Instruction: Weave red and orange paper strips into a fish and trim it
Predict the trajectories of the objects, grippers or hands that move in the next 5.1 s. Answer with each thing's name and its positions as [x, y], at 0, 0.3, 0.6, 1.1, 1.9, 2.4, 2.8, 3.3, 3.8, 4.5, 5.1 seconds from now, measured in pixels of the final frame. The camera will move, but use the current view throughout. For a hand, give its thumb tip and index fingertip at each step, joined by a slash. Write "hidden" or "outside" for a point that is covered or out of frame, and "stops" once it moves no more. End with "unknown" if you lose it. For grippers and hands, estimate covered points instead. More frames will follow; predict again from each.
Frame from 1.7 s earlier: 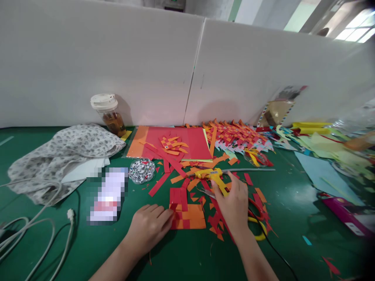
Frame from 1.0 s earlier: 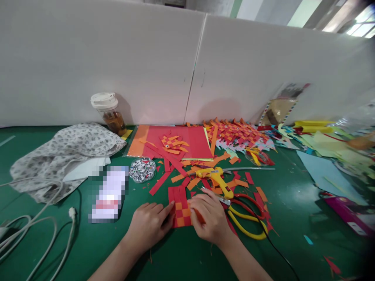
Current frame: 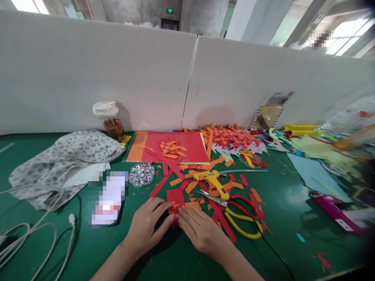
red and orange woven paper piece: [178, 207] [177, 225] [188, 217] [233, 186] [187, 201] [189, 216] [193, 214] [195, 216] [189, 215] [180, 204] [206, 206]
left hand: [170, 216]/[174, 205] [169, 233]/[185, 219] [179, 230]/[181, 220] [152, 197]/[157, 184] [181, 214]/[175, 197] [180, 221]/[175, 217] [180, 223]/[179, 214] [181, 216]/[184, 221] [183, 219]/[178, 226] [176, 213]/[166, 213] [163, 202]/[158, 199]
right hand: [188, 227]/[177, 218] [194, 242]/[180, 232] [206, 213]/[199, 208] [243, 190]/[243, 188] [194, 208]/[202, 194] [197, 206]/[200, 196] [199, 206]/[207, 201] [204, 206]/[210, 200] [201, 212]/[205, 207] [186, 232]/[178, 223] [214, 201]/[211, 196]

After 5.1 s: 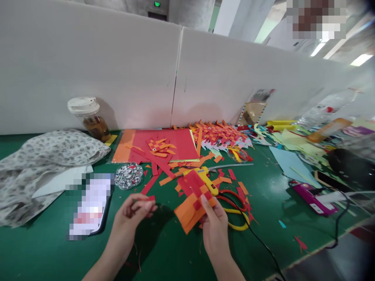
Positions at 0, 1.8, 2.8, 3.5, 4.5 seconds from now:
red and orange woven paper piece: [195, 203] [321, 201] [175, 213] [147, 195] [147, 193]
scissors with red and yellow handles: [227, 205] [227, 205] [227, 205] [220, 202] [220, 202]
left hand: [151, 203]/[145, 200] [139, 179]/[151, 165] [171, 211]/[173, 206] [152, 193]/[147, 188] [151, 193]/[148, 188]
right hand: [202, 198]/[200, 193] [306, 201]/[324, 199] [197, 208]/[200, 190] [230, 202]/[230, 195] [244, 214]/[231, 200]

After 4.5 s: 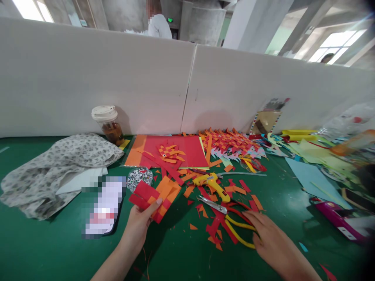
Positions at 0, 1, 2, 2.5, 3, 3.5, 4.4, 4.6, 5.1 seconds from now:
red and orange woven paper piece: [157, 199] [161, 200] [170, 205] [173, 210] [175, 211] [176, 211] [173, 213] stops
yellow hot glue gun: [210, 182] [210, 182] [210, 182] [210, 182] [211, 185] [212, 184] [194, 196] stops
scissors with red and yellow handles: [231, 215] [284, 211] [220, 242] [236, 230] [241, 237] stops
left hand: [161, 199]/[158, 194] [164, 199]/[163, 194] [171, 209]/[168, 199] [171, 212]/[166, 193] [177, 220]/[176, 203] [173, 211]/[174, 212] [167, 210]/[164, 212] stops
right hand: [257, 231]/[243, 214] [262, 210]/[260, 207] [199, 236]/[209, 240] [240, 231]/[244, 221] [216, 196]/[220, 191] [214, 191]/[222, 186] [205, 207]/[209, 209] stops

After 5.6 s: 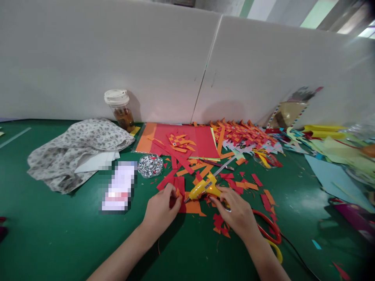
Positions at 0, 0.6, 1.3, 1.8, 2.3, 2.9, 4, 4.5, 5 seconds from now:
red and orange woven paper piece: [183, 201] [185, 200] [185, 200] [185, 199] [184, 200] [185, 200] [176, 193] [189, 211] [187, 208]
yellow hot glue gun: [205, 187] [217, 179] [222, 175] stops
scissors with red and yellow handles: [261, 228] [261, 228] [261, 228] [261, 228] [261, 228] [261, 228] [244, 222] [246, 224] [246, 224]
left hand: [177, 198]/[175, 199] [180, 200]/[177, 200] [181, 198]/[177, 198] [182, 205]/[183, 203] [180, 210]/[185, 202] [181, 214]/[186, 203] [171, 192]/[165, 191] [187, 216]/[183, 213] [178, 206]/[178, 201]
right hand: [216, 198]/[220, 203] [222, 190]/[232, 194] [221, 197]/[220, 195] [202, 220]/[195, 217] [202, 222]/[193, 217] [219, 204]/[215, 199] [251, 230]/[246, 217] [193, 207]/[194, 212] [277, 190]/[277, 193]

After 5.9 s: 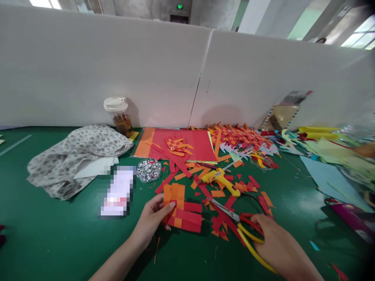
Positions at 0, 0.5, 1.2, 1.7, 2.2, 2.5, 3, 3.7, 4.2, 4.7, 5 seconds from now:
red and orange woven paper piece: [179, 210] [182, 216] [185, 224] [185, 226] [185, 229] stops
scissors with red and yellow handles: [243, 223] [217, 233] [217, 230] [214, 230] [212, 230] [211, 230] stops
left hand: [175, 202]/[176, 199] [180, 207]/[178, 208] [182, 216]/[181, 212] [183, 218]/[179, 213] [184, 217]/[170, 211] [185, 220]/[170, 213] [184, 221]/[167, 216] [182, 219]/[165, 217] stops
right hand: [260, 237]/[250, 222] [212, 245]/[223, 229] [214, 238]/[222, 226] [217, 234]/[221, 222] [217, 236]/[217, 222] [215, 235]/[214, 221] [215, 237]/[212, 222] [213, 236]/[211, 222] stops

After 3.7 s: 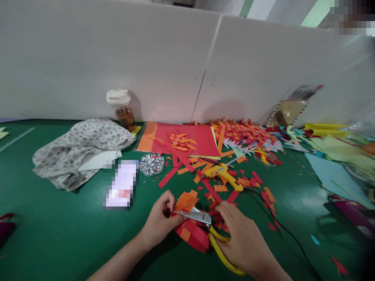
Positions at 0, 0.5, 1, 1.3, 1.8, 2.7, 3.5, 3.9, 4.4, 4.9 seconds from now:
red and orange woven paper piece: [189, 223] [189, 223] [189, 223] [189, 223] [188, 222] [190, 218] [189, 215] [188, 210] [192, 227] [189, 221]
scissors with red and yellow handles: [213, 224] [213, 224] [213, 224] [213, 223] [213, 222] [215, 220] [213, 220] [224, 213] [219, 194] [229, 194]
left hand: [186, 212]/[169, 210] [186, 213]/[168, 209] [185, 212]/[167, 210] [185, 212]/[167, 210] [185, 212]/[167, 209] [183, 203]/[168, 204] [182, 202]/[166, 203] [179, 199]/[163, 203] [188, 211]/[170, 207] [184, 206]/[167, 205]
right hand: [216, 229]/[214, 215] [214, 230]/[213, 219] [215, 230]/[214, 219] [215, 228]/[213, 218] [217, 227]/[213, 214] [215, 225]/[217, 217] [212, 224]/[214, 217] [218, 222]/[225, 215] [196, 203]/[205, 196] [206, 192]/[219, 194]

